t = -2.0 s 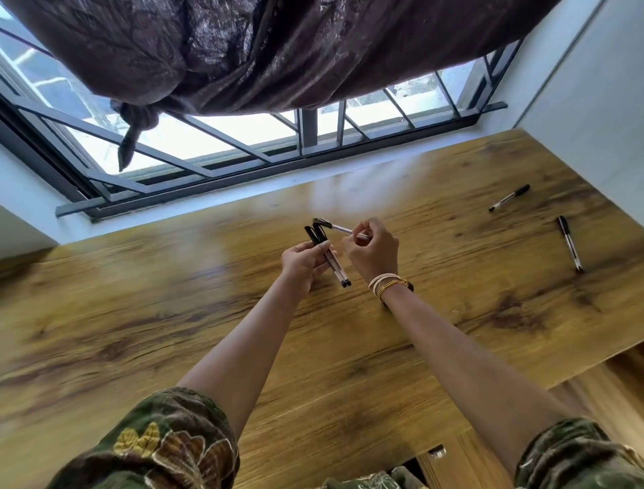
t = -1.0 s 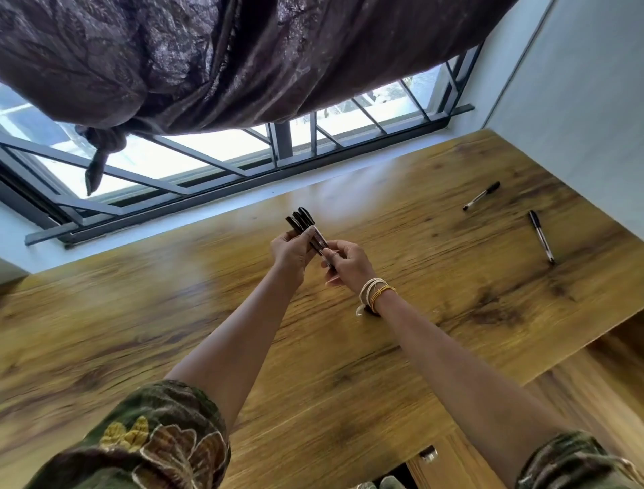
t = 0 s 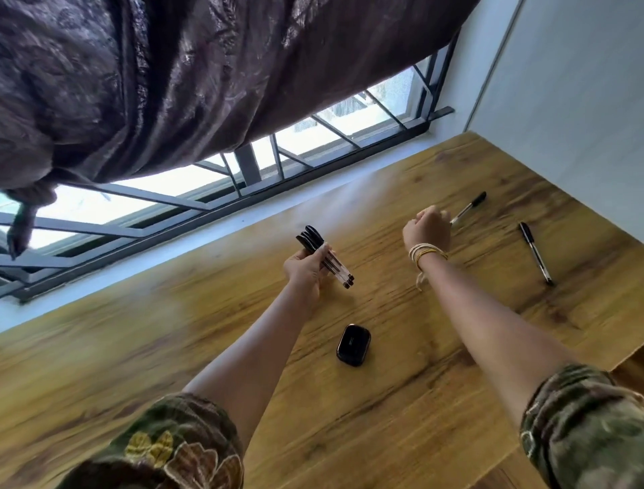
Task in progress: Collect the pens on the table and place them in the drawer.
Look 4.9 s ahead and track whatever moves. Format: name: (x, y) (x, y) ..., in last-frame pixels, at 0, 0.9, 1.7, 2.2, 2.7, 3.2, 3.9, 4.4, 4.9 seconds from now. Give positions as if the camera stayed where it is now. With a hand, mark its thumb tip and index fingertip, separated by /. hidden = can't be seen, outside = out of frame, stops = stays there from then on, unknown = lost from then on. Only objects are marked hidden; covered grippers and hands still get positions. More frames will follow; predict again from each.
bunch of black pens: (325, 256) (317, 254) (301, 265) (310, 265) (347, 265) (370, 268) (358, 274) (322, 305) (294, 375)
black-capped pen: (467, 209) (426, 215) (308, 259) hidden hidden hidden hidden hidden hidden
black-capped pen: (535, 253) (535, 253) (535, 253) (535, 253) (535, 253) (538, 252) (377, 263) hidden hidden
left hand: (329, 246)/(324, 248) (320, 246)/(316, 245) (304, 256)/(302, 254) (319, 258)/(316, 255) (356, 260)/(357, 260) (380, 264)/(374, 264) (364, 270)/(361, 267) (332, 295)/(331, 293) (305, 370)/(306, 367)
right hand: (420, 223)/(423, 219) (420, 238)/(440, 226) (322, 285)/(322, 280) (328, 287)/(326, 276) (400, 258)/(404, 260) (502, 258)/(511, 250) (383, 274)/(384, 259) (338, 309)/(339, 293) (303, 390)/(317, 381)

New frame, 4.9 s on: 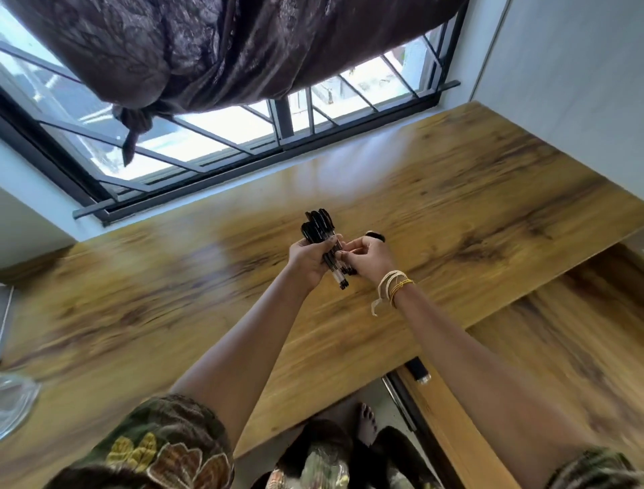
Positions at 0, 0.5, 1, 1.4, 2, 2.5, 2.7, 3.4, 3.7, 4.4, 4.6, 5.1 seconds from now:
bunch of black pens: (328, 248) (350, 295) (351, 289) (319, 285) (319, 289) (318, 287) (320, 287) (443, 368) (501, 414) (469, 436) (462, 431) (458, 431)
left hand: (336, 245)/(337, 244) (361, 295)/(361, 286) (356, 302)/(357, 287) (333, 299)/(328, 281) (331, 295)/(332, 283) (332, 293)/(331, 286) (335, 290)/(332, 282) (459, 352)/(454, 346) (506, 387)/(507, 390) (445, 427)/(405, 408) stops
right hand: (335, 257)/(345, 254) (348, 324)/(361, 309) (345, 315)/(344, 298) (322, 314)/(314, 295) (317, 312)/(316, 294) (318, 317)/(310, 298) (318, 318)/(313, 299) (439, 393)/(434, 393) (504, 443)/(489, 436) (476, 457)/(472, 457) (470, 449)/(463, 445) (483, 438)/(475, 428)

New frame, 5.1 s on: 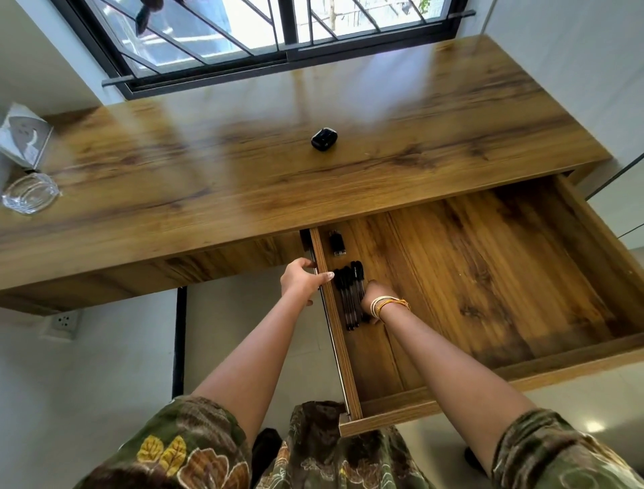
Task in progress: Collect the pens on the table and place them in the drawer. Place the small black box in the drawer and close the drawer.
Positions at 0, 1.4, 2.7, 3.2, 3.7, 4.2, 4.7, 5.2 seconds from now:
small black box: (324, 139) (324, 139) (323, 147) (333, 170) (361, 250) (375, 351) (371, 351) (373, 360)
left hand: (330, 273)/(310, 263) (305, 189)/(291, 178) (307, 192)/(293, 175) (307, 193)/(295, 177) (309, 230)/(300, 209) (342, 304)/(317, 278) (337, 297)/(314, 277) (338, 307)/(316, 283)
right hand: (366, 300)/(366, 296) (331, 182)/(332, 182) (317, 159)/(335, 140) (323, 186)/(337, 158) (357, 273)/(363, 240) (380, 372)/(366, 328) (374, 373)/(364, 330) (401, 343)/(425, 325)

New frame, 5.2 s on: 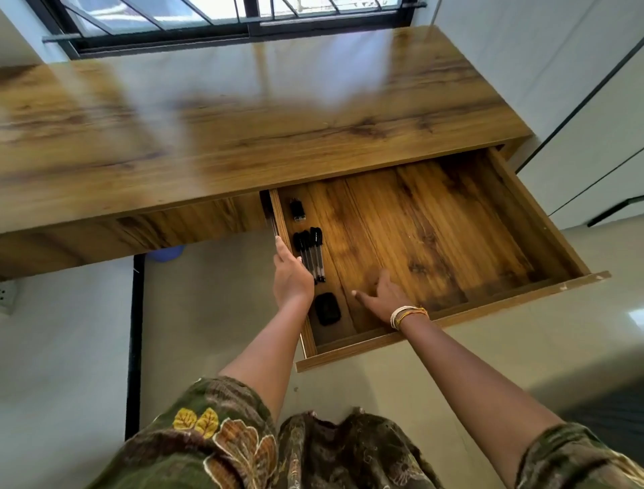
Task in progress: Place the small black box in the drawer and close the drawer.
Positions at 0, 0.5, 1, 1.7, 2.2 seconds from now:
wooden drawer: (418, 252) (418, 252) (418, 252) (407, 234) (381, 193)
left hand: (295, 259)/(274, 237) (317, 328)/(283, 287) (334, 362)/(302, 374) (365, 315)/(356, 322) (346, 219)/(332, 228)
right hand: (354, 292)/(377, 278) (387, 316)/(389, 315) (422, 336)/(419, 332) (437, 289)/(436, 284) (397, 202)/(398, 210)

